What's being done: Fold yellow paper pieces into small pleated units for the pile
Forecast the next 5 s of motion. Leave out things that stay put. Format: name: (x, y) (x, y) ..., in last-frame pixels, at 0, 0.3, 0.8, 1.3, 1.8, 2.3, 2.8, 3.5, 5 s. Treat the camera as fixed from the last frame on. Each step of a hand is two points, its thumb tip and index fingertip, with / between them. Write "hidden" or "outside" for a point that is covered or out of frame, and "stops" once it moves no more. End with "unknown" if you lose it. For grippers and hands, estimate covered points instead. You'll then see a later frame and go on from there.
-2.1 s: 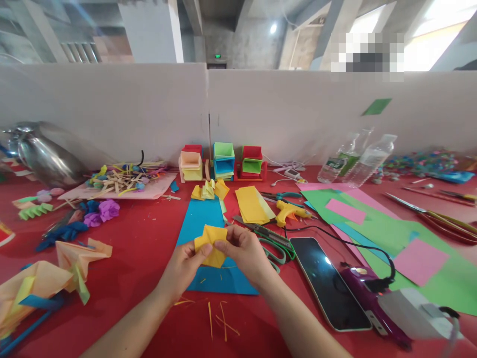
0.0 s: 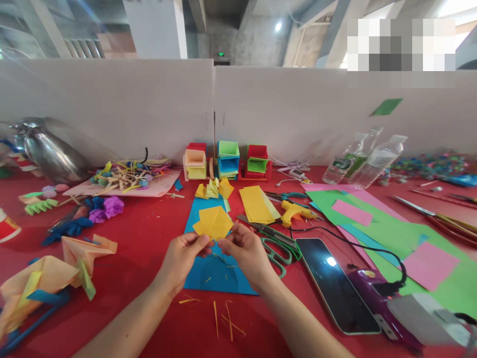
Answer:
folded yellow paper piece: (213, 223) (213, 223) (214, 223) (214, 221) (214, 222) (217, 230) (213, 239) (215, 224) (214, 232)
right hand: (217, 238)/(222, 231) (217, 239)/(221, 231) (218, 238)/(223, 234) (218, 239)/(222, 232) (217, 240)/(222, 239) (221, 236)/(224, 249) (223, 232)/(223, 254) (221, 234)/(222, 244) (215, 245)/(217, 245)

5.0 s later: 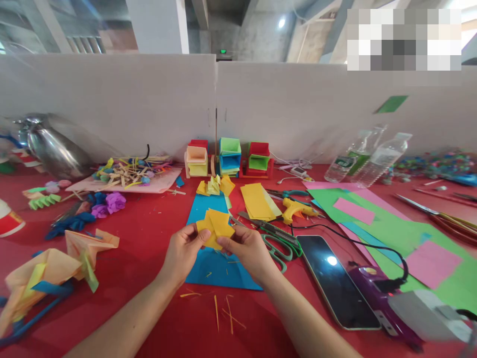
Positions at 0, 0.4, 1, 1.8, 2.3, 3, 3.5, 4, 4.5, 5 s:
folded yellow paper piece: (215, 228) (219, 223) (218, 239) (215, 246) stops
left hand: (211, 231)/(212, 230) (212, 231)/(208, 240) (211, 237)/(215, 239) (211, 268)/(215, 257) (206, 259)/(213, 259) (207, 266)/(212, 258) (212, 266)/(213, 255) (212, 262)/(214, 250) (208, 259)/(212, 258) (208, 260)/(211, 259)
right hand: (216, 240)/(218, 240) (219, 240)/(221, 237) (225, 241)/(217, 239) (224, 262)/(217, 254) (223, 264)/(216, 254) (222, 256)/(217, 258) (224, 253)/(218, 253) (224, 250)/(218, 251) (222, 263)/(217, 255) (220, 259)/(217, 261)

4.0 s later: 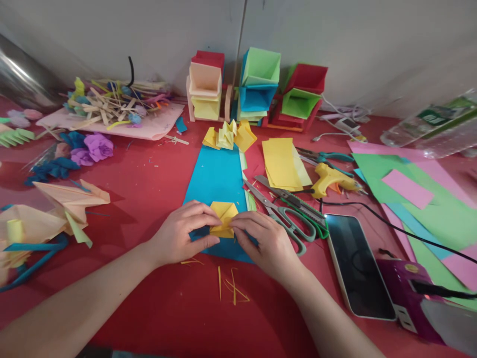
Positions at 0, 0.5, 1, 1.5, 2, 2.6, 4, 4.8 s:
folded yellow paper piece: (224, 219) (223, 218) (222, 219) (224, 222) (223, 227) stops
left hand: (220, 240)/(223, 226) (216, 234)/(221, 232) (215, 234)/(219, 232) (214, 240)/(222, 233) (214, 240)/(220, 239) (217, 236)/(215, 241) (219, 252)/(225, 242) (212, 250)/(220, 227)
right hand: (237, 229)/(228, 228) (231, 240)/(227, 230) (230, 236)/(225, 235) (231, 239)/(226, 239) (233, 245)/(227, 240) (233, 233)/(231, 237) (234, 231)/(235, 230) (226, 247)/(223, 237)

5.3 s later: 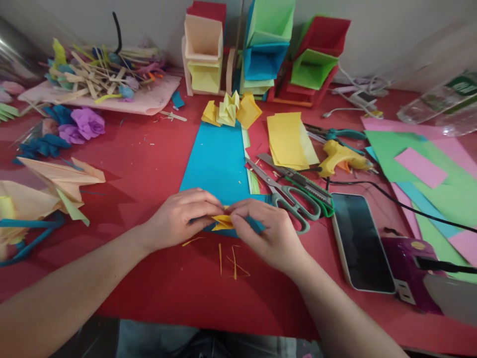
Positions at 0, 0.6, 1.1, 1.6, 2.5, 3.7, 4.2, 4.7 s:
folded yellow paper piece: (222, 222) (222, 237) (210, 197) (223, 220) (215, 238) (219, 222) (222, 239) (252, 238)
left hand: (216, 222)/(224, 219) (219, 228)/(213, 231) (205, 195)/(205, 189) (226, 218)/(228, 213) (218, 216)/(223, 221) (220, 225)/(226, 227) (226, 219)/(220, 231) (250, 214)/(241, 226)
right hand: (234, 216)/(232, 224) (242, 207)/(239, 211) (234, 221)/(234, 222) (231, 214)/(234, 218) (239, 234)/(217, 221) (230, 226)/(223, 222) (234, 222)/(230, 231) (250, 201)/(247, 192)

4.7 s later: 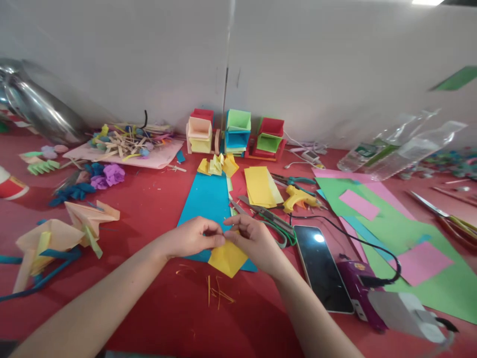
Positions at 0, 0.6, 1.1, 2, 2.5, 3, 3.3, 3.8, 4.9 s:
folded yellow paper piece: (227, 258) (215, 218) (219, 215) (204, 198) (194, 190) (196, 191) (199, 193) stops
scissors with gray-green handles: (267, 226) (267, 226) (255, 227) (276, 221) (227, 246) (225, 250) stops
left hand: (225, 239)/(220, 249) (219, 215)/(220, 226) (212, 210)/(213, 219) (196, 198)/(197, 203) (185, 191)/(185, 196) (186, 194)/(186, 200) (188, 196)/(189, 202) stops
right hand: (225, 230)/(225, 224) (233, 224)/(227, 224) (257, 224)/(252, 215) (263, 234)/(262, 205) (221, 263)/(221, 236) (217, 267)/(214, 242) (218, 267)/(212, 241) (216, 265)/(212, 240) (212, 261)/(215, 241)

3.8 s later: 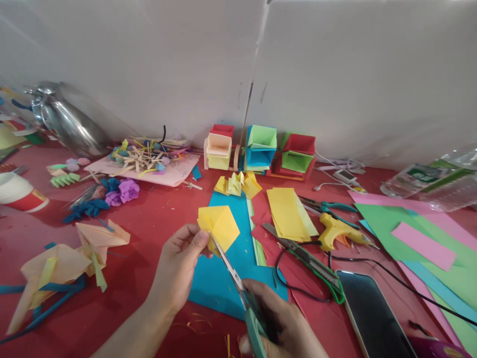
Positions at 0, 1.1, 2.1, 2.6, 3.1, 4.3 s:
folded yellow paper piece: (218, 228) (220, 229) (227, 236) (227, 237) (228, 238) (222, 231)
left hand: (206, 232)/(208, 239) (208, 235)/(207, 242) (216, 241)/(213, 251) (216, 241)/(214, 249) (218, 243)/(215, 252) (209, 237)/(210, 240)
right hand: (240, 338)/(232, 290) (235, 328)/(238, 293) (238, 322)/(239, 293) (240, 320)/(238, 294) (243, 321)/(238, 293) (239, 326)/(243, 293)

